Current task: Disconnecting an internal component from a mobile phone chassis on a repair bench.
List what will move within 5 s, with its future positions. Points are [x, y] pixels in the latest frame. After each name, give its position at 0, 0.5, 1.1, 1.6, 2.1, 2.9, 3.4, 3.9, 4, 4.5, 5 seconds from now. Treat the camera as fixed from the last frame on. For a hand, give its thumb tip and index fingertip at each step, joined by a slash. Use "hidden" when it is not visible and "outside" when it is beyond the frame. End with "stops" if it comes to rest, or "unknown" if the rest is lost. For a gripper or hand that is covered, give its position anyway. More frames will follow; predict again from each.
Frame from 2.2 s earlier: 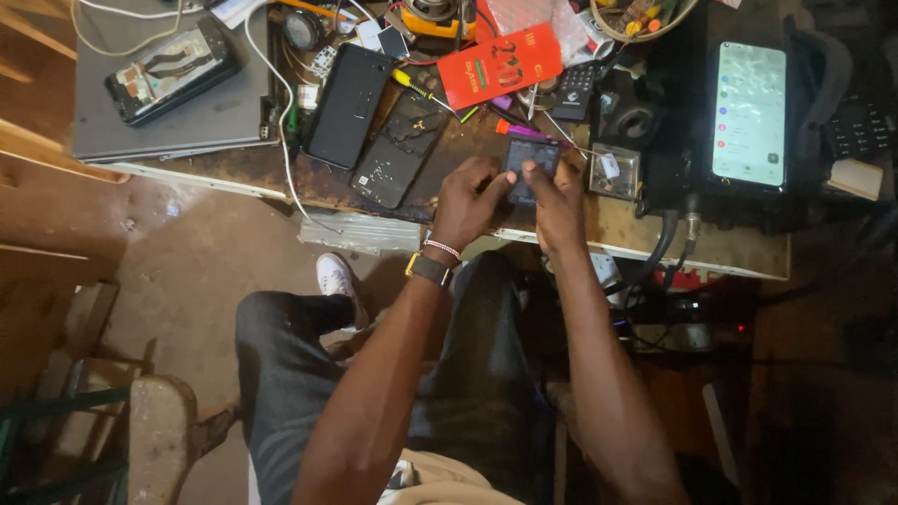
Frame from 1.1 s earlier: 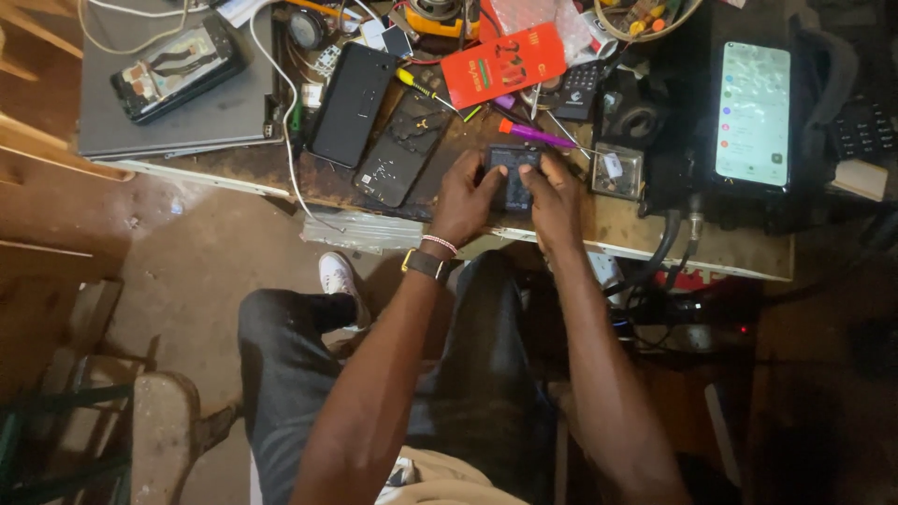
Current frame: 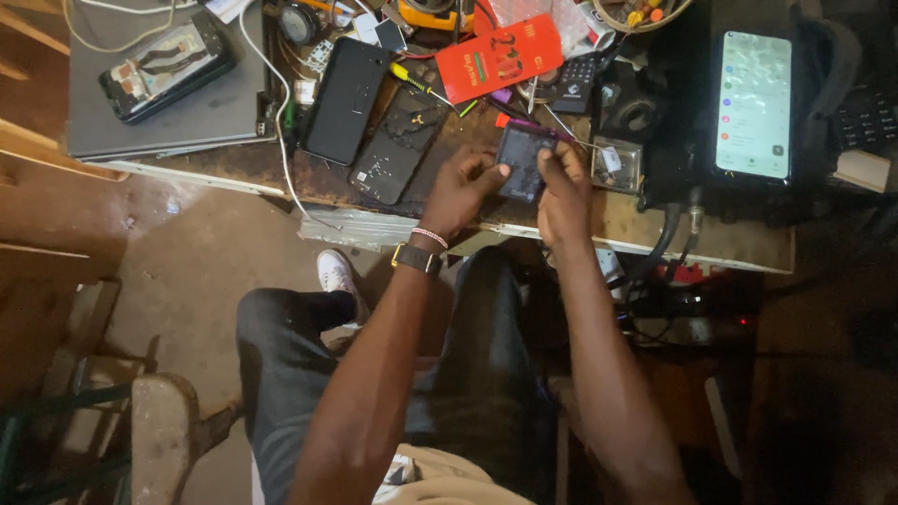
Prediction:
flat black phone battery: [523, 161] [511, 153] [530, 167] [534, 169] [535, 172] [530, 172] [532, 176] [529, 175] [530, 176] [533, 177] [539, 180]
left hand: [507, 170]/[500, 174] [498, 163]/[492, 171] [514, 175]/[503, 182] [519, 180]/[502, 185] [519, 169]/[500, 185] [503, 136]/[517, 167] [508, 136]/[522, 170] [509, 133]/[519, 167] [506, 136]/[518, 169] [517, 138]/[523, 173] [523, 144]/[530, 172]
right hand: [543, 147]/[542, 146] [504, 166]/[516, 148] [525, 156]/[535, 136] [526, 159]/[541, 134] [529, 159]/[537, 140] [533, 159]/[531, 147] [533, 161]/[530, 150] [532, 159]/[526, 156] [531, 160]/[527, 157] [535, 162]/[533, 158] [535, 170]/[541, 155]

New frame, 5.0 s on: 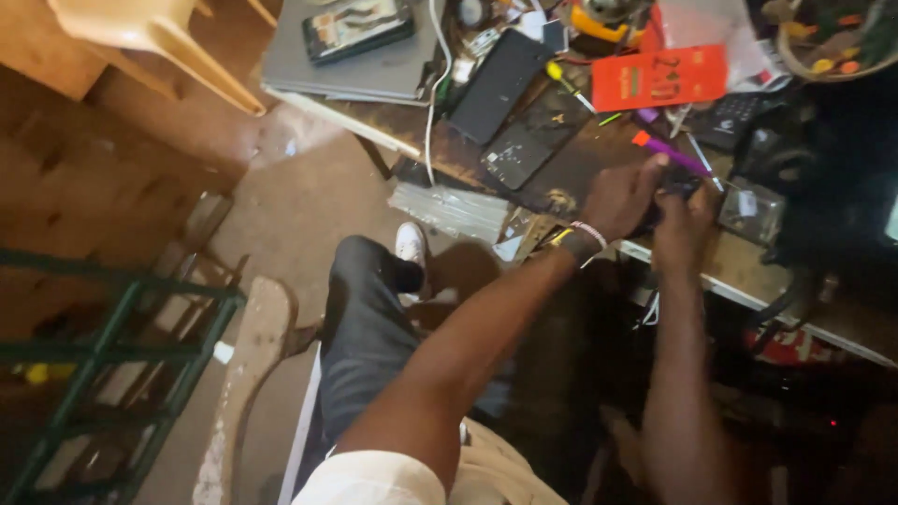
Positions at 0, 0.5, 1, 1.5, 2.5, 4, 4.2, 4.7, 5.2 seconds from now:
flat black phone battery: [664, 201] [667, 203] [670, 206] [669, 219] [673, 219] [666, 196] stops
left hand: [663, 160]/[655, 190] [665, 163]/[661, 195] [668, 168]/[665, 189] [670, 179]/[662, 201] [674, 184]/[678, 185] [655, 162]/[660, 174] [654, 163]/[657, 175] [659, 161]/[646, 187] [651, 164]/[646, 184]
right hand: [662, 189]/[673, 176] [666, 195]/[673, 166] [664, 200]/[679, 170] [663, 199]/[678, 169] [656, 200]/[675, 174] [691, 179]/[689, 164] [677, 180]/[684, 166] stops

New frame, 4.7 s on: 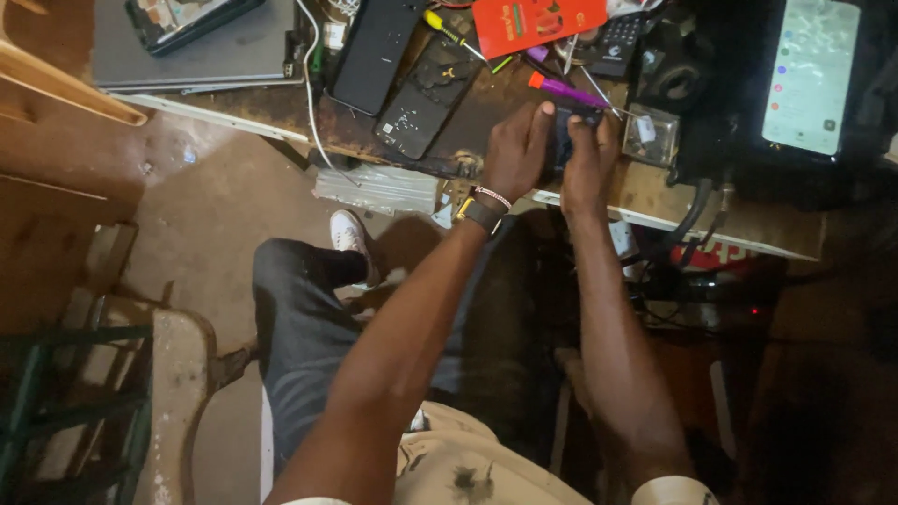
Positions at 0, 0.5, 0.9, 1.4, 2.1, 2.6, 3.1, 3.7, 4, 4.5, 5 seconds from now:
left hand: [547, 105]/[543, 132] [541, 109]/[543, 130] [545, 111]/[547, 130] [547, 114]/[541, 133] [547, 116]/[544, 132] [554, 119]/[548, 136] [546, 112]/[546, 134] [541, 110]/[553, 130] [535, 122]/[544, 137] stops
right hand: [568, 118]/[572, 102] [569, 115]/[573, 97] [570, 114]/[574, 95] [563, 121]/[561, 113] [566, 121]/[569, 112] [579, 120]/[573, 126] [581, 117]/[572, 127] [580, 115]/[575, 117] [584, 115]/[577, 124] [594, 111]/[579, 118] [593, 115]/[582, 118]

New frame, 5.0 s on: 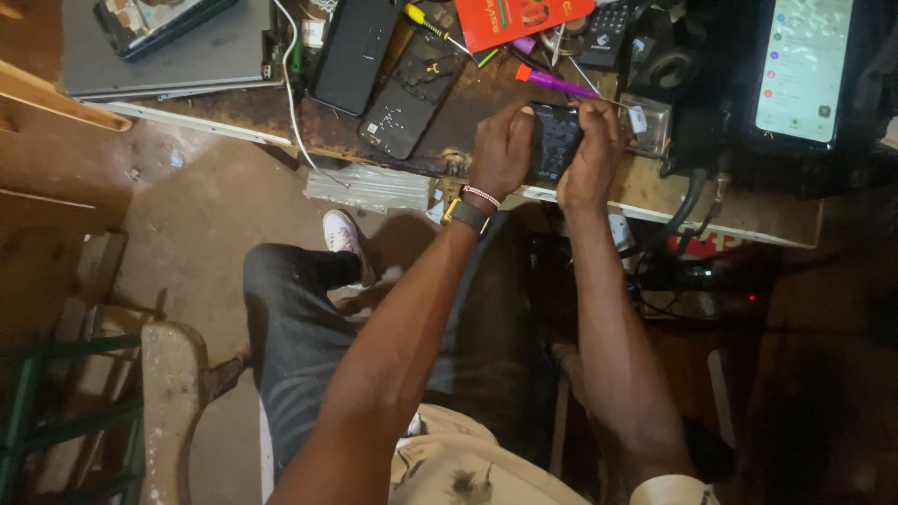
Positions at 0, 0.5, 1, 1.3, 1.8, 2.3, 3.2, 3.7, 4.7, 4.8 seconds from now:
left hand: [525, 111]/[535, 129] [526, 109]/[532, 132] [525, 110]/[533, 132] [528, 110]/[531, 133] [528, 106]/[533, 132] [528, 107]/[531, 136] [543, 106]/[532, 131] [538, 106]/[532, 132] [530, 115]/[531, 135] [530, 115]/[531, 134]
right hand: [586, 107]/[574, 109] [584, 104]/[577, 112] [589, 104]/[583, 111] [580, 106]/[579, 115] [561, 110]/[567, 112] [571, 104]/[569, 115] [558, 112]/[567, 111] [569, 115]/[570, 111] [576, 108]/[569, 110] [575, 106]/[569, 112]

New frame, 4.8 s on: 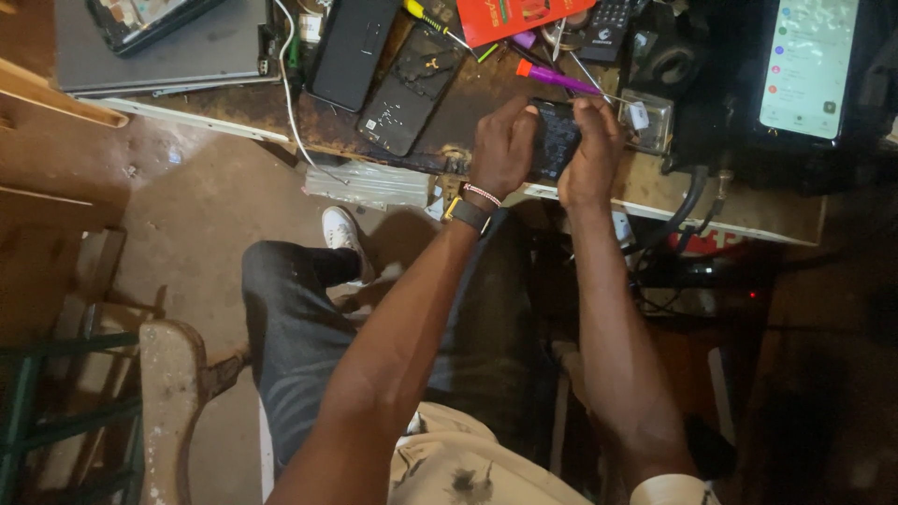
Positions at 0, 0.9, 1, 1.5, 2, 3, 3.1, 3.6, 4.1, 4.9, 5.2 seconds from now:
right hand: [576, 102]/[569, 108] [574, 120]/[573, 112] [582, 98]/[576, 113] [606, 95]/[588, 82] [590, 101]/[578, 115] [577, 114]/[576, 109] [574, 115]/[578, 110] [576, 111]/[576, 113] [609, 94]/[577, 83] [577, 109]/[577, 109] [574, 110]/[577, 111]

